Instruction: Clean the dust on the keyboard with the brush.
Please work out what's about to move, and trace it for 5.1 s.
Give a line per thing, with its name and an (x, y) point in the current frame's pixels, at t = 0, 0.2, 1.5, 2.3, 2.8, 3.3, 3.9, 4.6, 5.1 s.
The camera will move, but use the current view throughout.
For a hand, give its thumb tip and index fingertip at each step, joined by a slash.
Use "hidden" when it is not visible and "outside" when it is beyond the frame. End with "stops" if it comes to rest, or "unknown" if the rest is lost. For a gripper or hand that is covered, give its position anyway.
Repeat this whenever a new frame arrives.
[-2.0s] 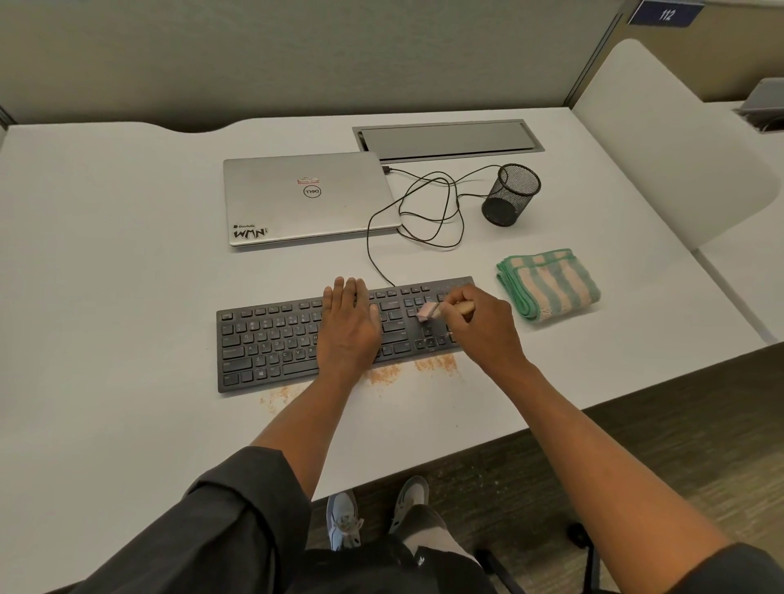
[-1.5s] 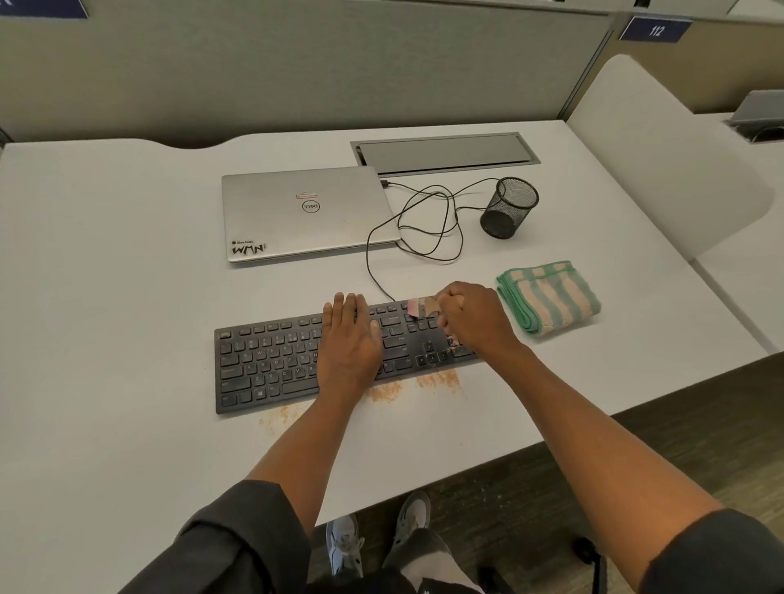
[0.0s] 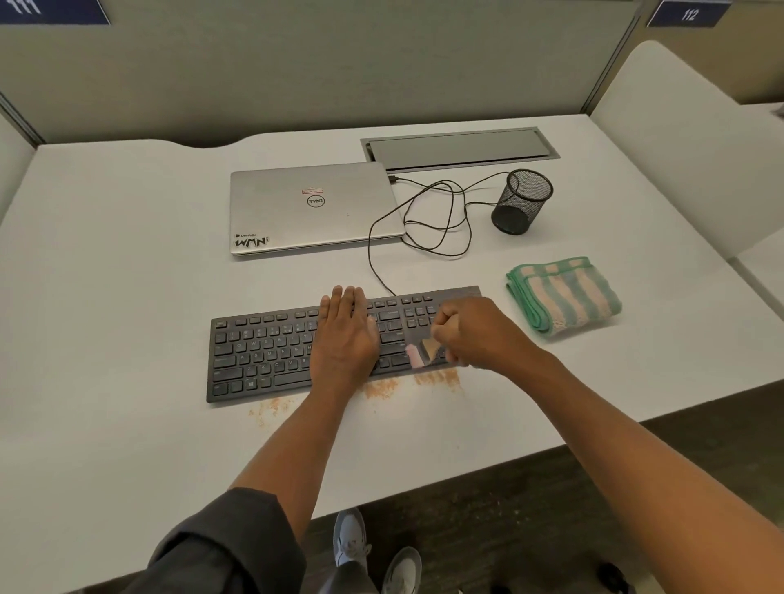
small wooden-handled brush with pink bristles: (432, 347) (444, 329) (481, 333) (432, 348) (464, 342) (464, 293) (488, 274) (508, 294) (517, 298)
left hand: (369, 316)/(354, 287) (369, 318)/(354, 288) (369, 318)/(354, 289) (370, 319)/(355, 289) (370, 320)/(355, 289) (425, 308)/(412, 277) stops
right hand: (441, 330)/(436, 338) (450, 318)/(448, 323) (485, 309)/(483, 317) (443, 342)/(434, 346) (478, 324)/(471, 333) (479, 279)/(473, 285) (499, 256)/(493, 264) (523, 273)/(517, 288) (523, 274)/(520, 284)

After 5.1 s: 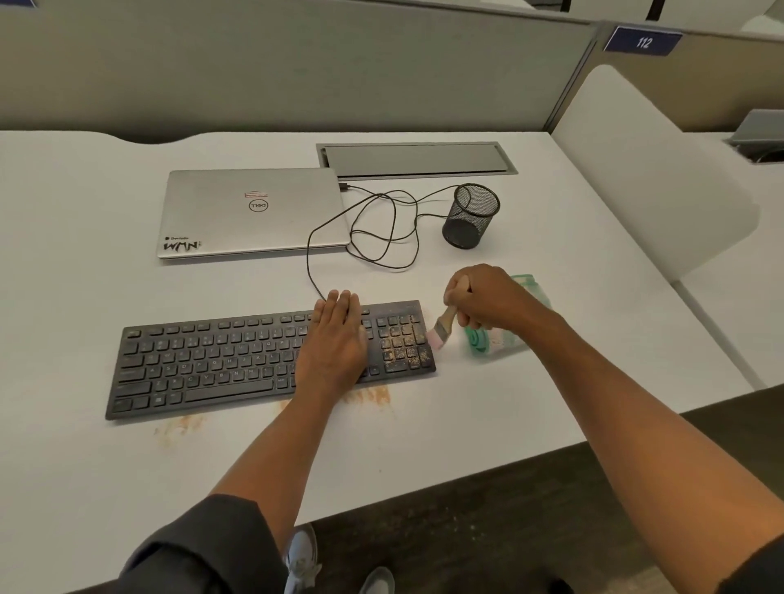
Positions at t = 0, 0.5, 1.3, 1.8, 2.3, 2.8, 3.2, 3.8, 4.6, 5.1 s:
small wooden-handled brush with pink bristles: (448, 316) (444, 309) (429, 299) (433, 296) (440, 301) (453, 328) (450, 354) (447, 339) (419, 314) (423, 301)
right hand: (455, 291)/(452, 301) (451, 290)/(446, 302) (435, 285)/(432, 293) (437, 284)/(432, 292) (445, 295)/(441, 304) (450, 321)/(449, 331) (446, 346)/(446, 356) (442, 334)/(444, 347) (425, 313)/(414, 312) (427, 294)/(420, 301)

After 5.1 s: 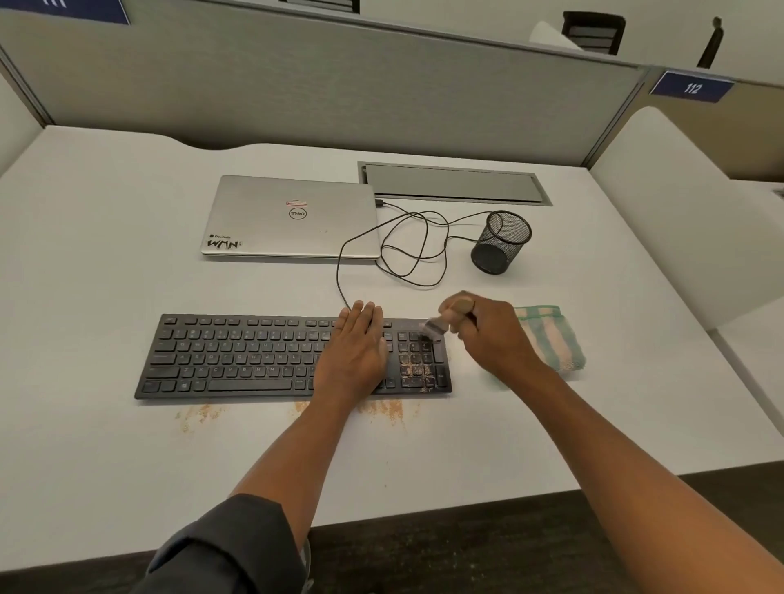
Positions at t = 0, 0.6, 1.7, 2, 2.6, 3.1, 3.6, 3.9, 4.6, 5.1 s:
small wooden-handled brush with pink bristles: (446, 320) (447, 319) (449, 368) (461, 387) (440, 389) (431, 333) (425, 338) (424, 337) (432, 336) (436, 329)
right hand: (451, 313)/(443, 319) (465, 304)/(457, 312) (452, 376)/(442, 365) (471, 405)/(457, 387) (443, 396)/(438, 380) (445, 326)/(439, 342) (434, 322)/(432, 335) (430, 318)/(428, 330) (441, 313)/(437, 324) (443, 313)/(438, 324)

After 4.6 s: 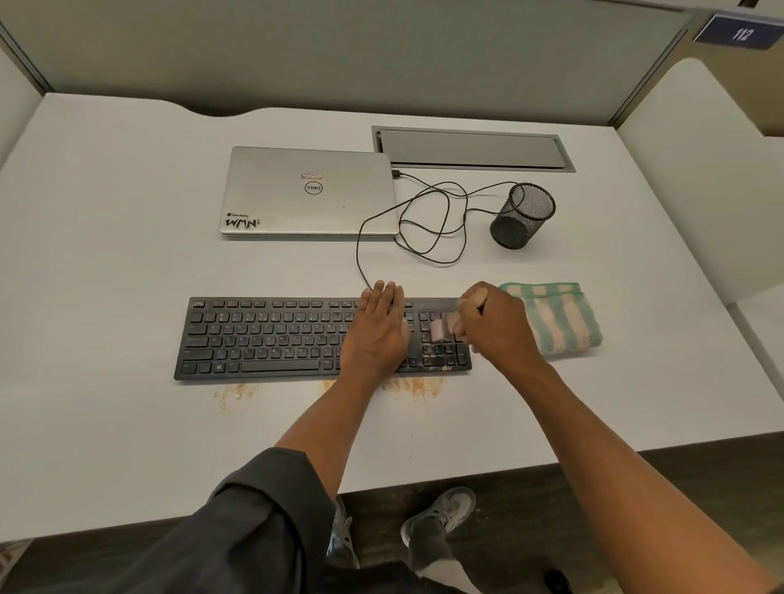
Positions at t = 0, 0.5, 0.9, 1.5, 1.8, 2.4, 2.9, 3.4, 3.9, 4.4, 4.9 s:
small wooden-handled brush with pink bristles: (456, 321) (460, 314) (462, 321) (472, 306) (473, 313) (442, 325) (444, 336) (463, 332) (446, 344) (467, 342) (459, 341)
right hand: (465, 298)/(461, 309) (467, 299)/(462, 309) (480, 304)/(472, 313) (480, 294)/(474, 304) (481, 295)/(474, 310) (452, 308)/(443, 317) (458, 313)/(447, 333) (472, 318)/(462, 328) (459, 340)/(448, 348) (474, 340)/(461, 335) (467, 335)/(453, 334)

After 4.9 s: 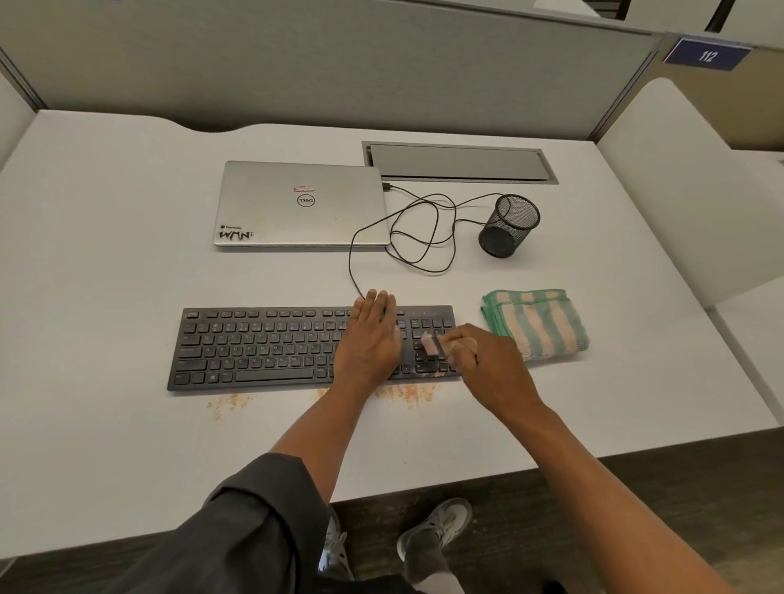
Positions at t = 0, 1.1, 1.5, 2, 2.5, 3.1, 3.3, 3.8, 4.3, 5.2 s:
small wooden-handled brush with pink bristles: (450, 347) (463, 344) (475, 340) (470, 361) (455, 375) (462, 363) (436, 379) (436, 367) (451, 349) (461, 321)
right hand: (457, 340)/(444, 340) (467, 340)/(457, 343) (478, 328)/(475, 339) (472, 358)/(467, 366) (458, 368)/(455, 374) (464, 356)/(458, 361) (440, 369)/(431, 374) (448, 346)/(440, 360) (465, 327)/(457, 345) (458, 321)/(452, 323)

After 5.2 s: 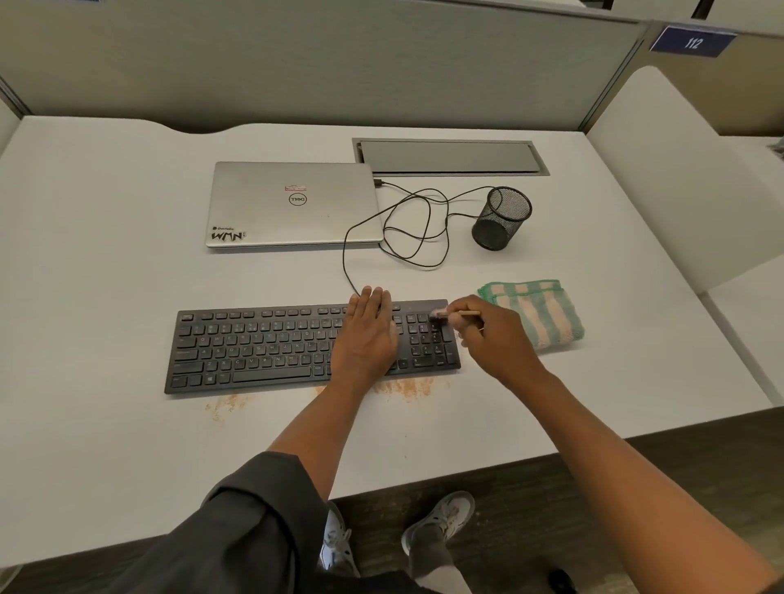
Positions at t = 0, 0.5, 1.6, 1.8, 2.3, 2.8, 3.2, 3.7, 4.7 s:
small wooden-handled brush with pink bristles: (456, 314) (444, 333) (450, 377) (474, 361) (425, 357) (418, 360) (413, 358) (431, 323) (398, 318)
left hand: (391, 321)/(383, 289) (391, 321)/(382, 289) (390, 321)/(381, 289) (390, 320)/(382, 289) (357, 321)/(349, 290) (353, 322)/(345, 291) (352, 322)/(344, 291) (353, 322)/(345, 292) (322, 323)/(316, 292)
right hand: (453, 314)/(448, 317) (443, 327)/(439, 340) (468, 367)/(454, 372) (477, 356)/(466, 369) (437, 349)/(426, 362) (435, 338)/(423, 354) (431, 320)/(423, 346) (448, 299)/(437, 314) (397, 308)/(403, 317)

